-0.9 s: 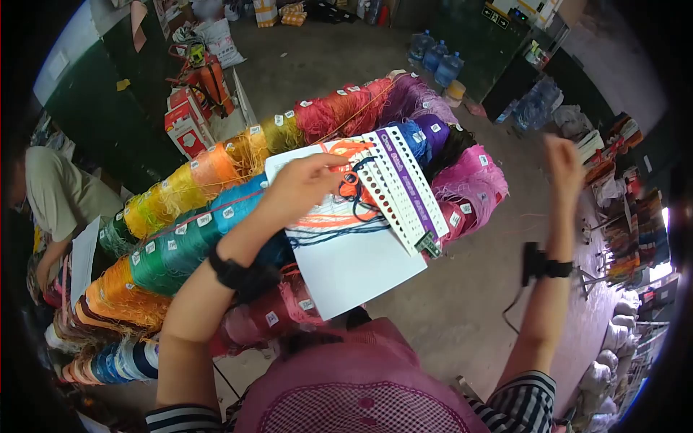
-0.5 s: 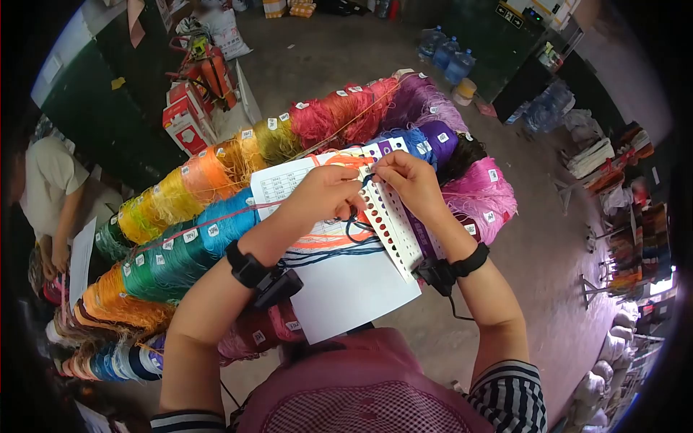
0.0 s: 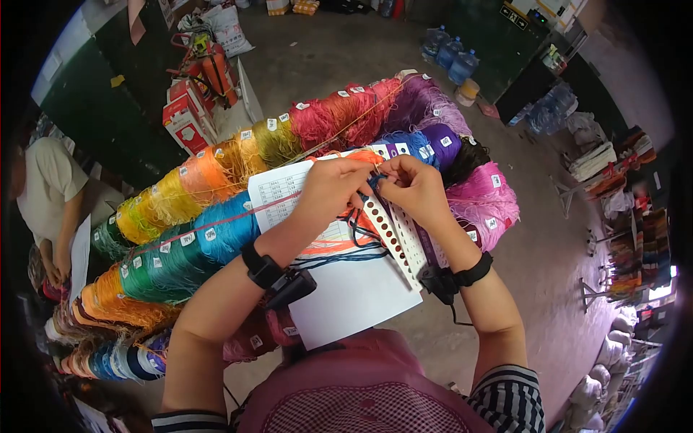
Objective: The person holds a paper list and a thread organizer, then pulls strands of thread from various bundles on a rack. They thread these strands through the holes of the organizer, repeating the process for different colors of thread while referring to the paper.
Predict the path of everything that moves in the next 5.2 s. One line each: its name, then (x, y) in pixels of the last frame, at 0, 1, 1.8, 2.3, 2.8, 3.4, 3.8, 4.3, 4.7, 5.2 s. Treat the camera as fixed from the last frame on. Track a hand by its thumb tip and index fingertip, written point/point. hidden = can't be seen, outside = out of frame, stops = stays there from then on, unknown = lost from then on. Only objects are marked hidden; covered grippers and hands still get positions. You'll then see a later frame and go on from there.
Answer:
thin pink thread strand: hidden hidden (256, 316) (255, 325) (263, 317) (241, 323) (267, 319) (262, 326) (334, 308) (480, 240)
left hand: (368, 171)/(373, 174) (359, 174)/(357, 176) (201, 292)/(204, 290) (219, 330)/(222, 328) (254, 326)/(252, 322) (208, 293)/(219, 292) (259, 333)/(257, 327) (254, 324)/(251, 319) (287, 312)/(287, 315) (320, 192)/(326, 181)
right hand: (377, 186)/(383, 175) (372, 196)/(381, 164) (269, 318)/(267, 312) (267, 333)/(274, 331) (269, 321)/(277, 324) (253, 333)/(261, 336) (276, 333)/(282, 333) (265, 329)/(265, 333) (397, 320)/(402, 310) (585, 171)/(583, 171)

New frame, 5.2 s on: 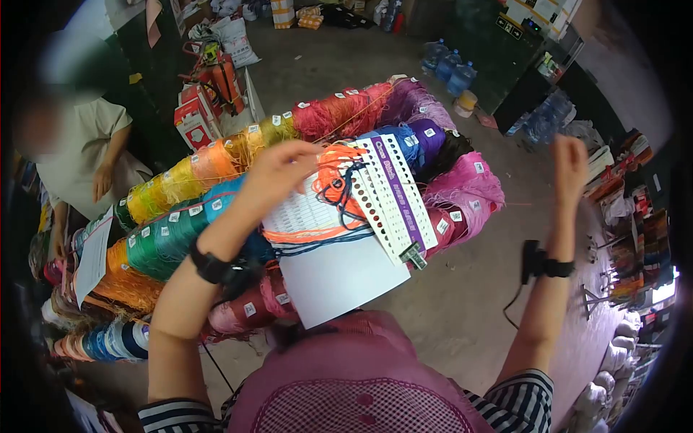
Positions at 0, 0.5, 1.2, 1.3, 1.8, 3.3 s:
white and purple thread organizer cards: (392, 197) (388, 201) (387, 203) (388, 201) (386, 204) (448, 118)
white paper list: (334, 244) (334, 244) (334, 244) (334, 244) (334, 244) (319, 236)
thin pink thread strand: (455, 202) (372, 161) (373, 157) (369, 154) (383, 167) hidden
left hand: (312, 159)/(318, 152) (365, 161)/(367, 175) (359, 154)/(361, 161) (347, 148)/(352, 152) (374, 165)/(369, 165) (265, 218)/(269, 225)
right hand: (556, 143)/(555, 144) (381, 159)/(384, 160) (375, 170)/(384, 155) (374, 173)/(383, 155) (373, 177)/(382, 138) (462, 103)/(448, 97)

